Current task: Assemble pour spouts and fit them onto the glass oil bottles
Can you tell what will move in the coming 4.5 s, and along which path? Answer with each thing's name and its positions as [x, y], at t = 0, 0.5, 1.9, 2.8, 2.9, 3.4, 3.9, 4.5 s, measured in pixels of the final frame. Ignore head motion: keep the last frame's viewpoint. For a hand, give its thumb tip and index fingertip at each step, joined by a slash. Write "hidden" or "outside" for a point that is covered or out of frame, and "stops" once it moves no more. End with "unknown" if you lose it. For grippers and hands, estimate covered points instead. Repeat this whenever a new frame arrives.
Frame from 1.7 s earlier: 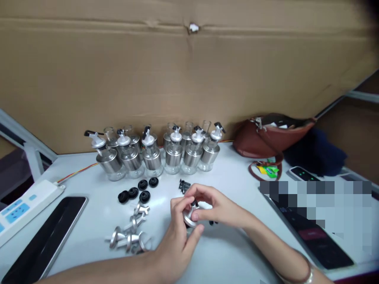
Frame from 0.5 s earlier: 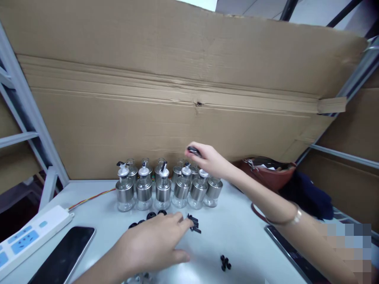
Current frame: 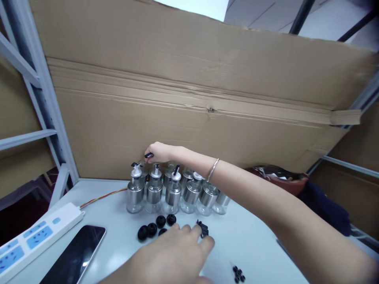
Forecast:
assembled pour spout with black lever: [149, 156] [139, 164] [234, 223] [222, 196] [219, 195] [216, 198] [210, 204] [222, 208]
glass oil bottle with steel sleeve: [143, 175] [144, 178] [204, 261] [204, 242] [203, 241] [205, 244] [216, 263] [211, 255]
left hand: [205, 283]/[208, 250] outside/[210, 261] [227, 241]/[217, 243] [222, 223]/[218, 207] [222, 221]/[215, 202] [219, 218]/[204, 202] [220, 221]/[205, 209] [226, 231]/[215, 212]
right hand: [151, 160]/[149, 162] [144, 168]/[144, 164] [220, 222]/[219, 224] [225, 182]/[220, 194] [223, 181]/[217, 193] [219, 186]/[213, 196] [208, 195]/[204, 203] [224, 189]/[218, 207]

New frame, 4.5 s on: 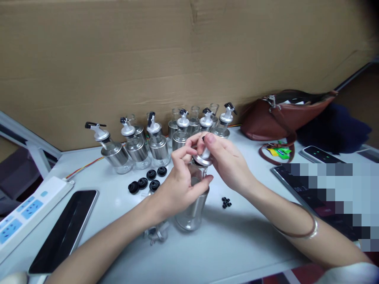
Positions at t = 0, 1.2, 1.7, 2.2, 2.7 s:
assembled pour spout with black lever: [203, 157] [213, 171] [217, 179] [217, 182] [215, 182]
glass oil bottle with steel sleeve: [193, 202] [203, 192] [205, 194] [207, 197] [207, 196]
left hand: [211, 179]/[197, 162] [218, 189]/[203, 168] [220, 201]/[210, 173] [224, 202]/[214, 173] [228, 200]/[215, 178]
right hand: [205, 132]/[200, 156] [221, 140]/[212, 172] [221, 146]/[213, 178] [221, 152]/[217, 182] [216, 157]/[217, 182]

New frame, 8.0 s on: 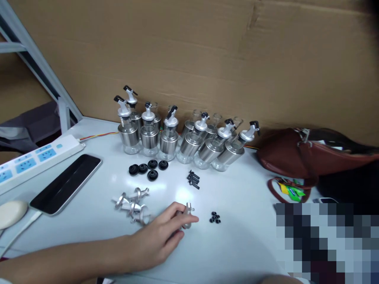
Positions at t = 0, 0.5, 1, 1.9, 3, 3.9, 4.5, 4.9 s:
silver spout body: [187, 216] [187, 228] [191, 230] [189, 231] [182, 236] [184, 234] [186, 228] [194, 212]
small black spout cap: hidden hidden [212, 210] [203, 194] [195, 222] [196, 222] [198, 219] [205, 204]
left hand: [181, 232]/[199, 222] [190, 249]/[202, 236] [189, 253]/[198, 241] [189, 250]/[193, 241] [175, 238]/[180, 248] [177, 238]/[184, 242] [181, 236]/[190, 227] [154, 173]/[158, 171]

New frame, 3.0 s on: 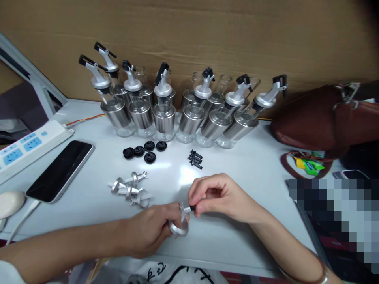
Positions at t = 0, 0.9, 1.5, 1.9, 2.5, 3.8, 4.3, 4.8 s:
silver spout body: [181, 220] [182, 220] [184, 215] [192, 198] [194, 193] [201, 193] [196, 199] [200, 204]
small black spout cap: [193, 208] [195, 208] [196, 206] [205, 189] [208, 184] [219, 199] [214, 205] hidden
black ribbed stopper: [150, 157] [150, 157] [150, 157] [150, 157] [150, 157] [178, 196] [181, 198] [188, 209]
left hand: [173, 223]/[178, 234] [176, 222]/[182, 227] [179, 222]/[188, 213] [146, 157]/[151, 154] [149, 157]/[149, 157] [173, 187]/[169, 194] [171, 192]/[170, 198] [175, 213]/[179, 197]
right hand: [193, 213]/[193, 206] [195, 206]/[181, 210] [197, 203]/[184, 204] [207, 186]/[191, 189] [210, 181]/[195, 181] [217, 200]/[212, 193] [209, 206]/[208, 200] [202, 204]/[204, 202]

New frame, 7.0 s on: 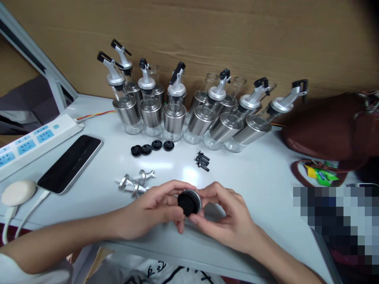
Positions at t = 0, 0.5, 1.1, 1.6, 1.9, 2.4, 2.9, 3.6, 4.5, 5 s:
silver spout body: [194, 196] [193, 198] [191, 198] [191, 198] [190, 199] [191, 195] [189, 199] [186, 196] [187, 202] [186, 205]
black ribbed stopper: [188, 204] [189, 207] [188, 206] [187, 207] [187, 208] [189, 204] [189, 209] [187, 204] [187, 211] [186, 213]
left hand: [188, 210]/[198, 192] [187, 212]/[196, 196] [189, 212]/[189, 199] [187, 214]/[189, 202] [187, 213]/[188, 204] [187, 209]/[185, 202] [189, 217]/[182, 202] [187, 216]/[193, 187] [182, 225]/[195, 199] [179, 223]/[189, 204]
right hand: [189, 212]/[198, 204] [188, 215]/[196, 204] [189, 216]/[194, 207] [195, 212]/[195, 210] [198, 217]/[195, 211] [194, 207]/[191, 201] [196, 220]/[190, 202] [196, 214]/[173, 197] [192, 222]/[185, 210] [194, 225]/[189, 214]

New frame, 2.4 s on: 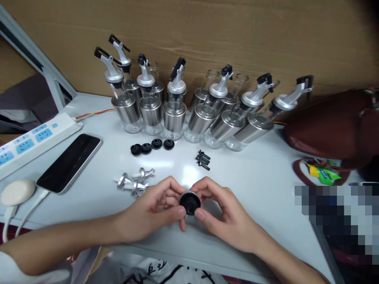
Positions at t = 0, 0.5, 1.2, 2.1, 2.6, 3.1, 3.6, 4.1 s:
silver spout body: [192, 195] [190, 199] [187, 195] [188, 202] [187, 204] [188, 201] [191, 187] [190, 196]
black ribbed stopper: [190, 204] [189, 209] [188, 204] [187, 211] [186, 212] [188, 210] [192, 200] [185, 207]
left hand: [188, 209]/[186, 202] [190, 217]/[182, 202] [187, 215]/[194, 187] [182, 225]/[195, 198] [180, 223]/[189, 203] [182, 222]/[190, 198] [187, 216]/[185, 189] [189, 217]/[195, 197]
right hand: [195, 207]/[192, 200] [196, 220]/[190, 202] [197, 214]/[173, 197] [193, 222]/[185, 210] [195, 225]/[189, 214] [197, 222]/[191, 213] [190, 205]/[194, 195] [191, 209]/[195, 213]

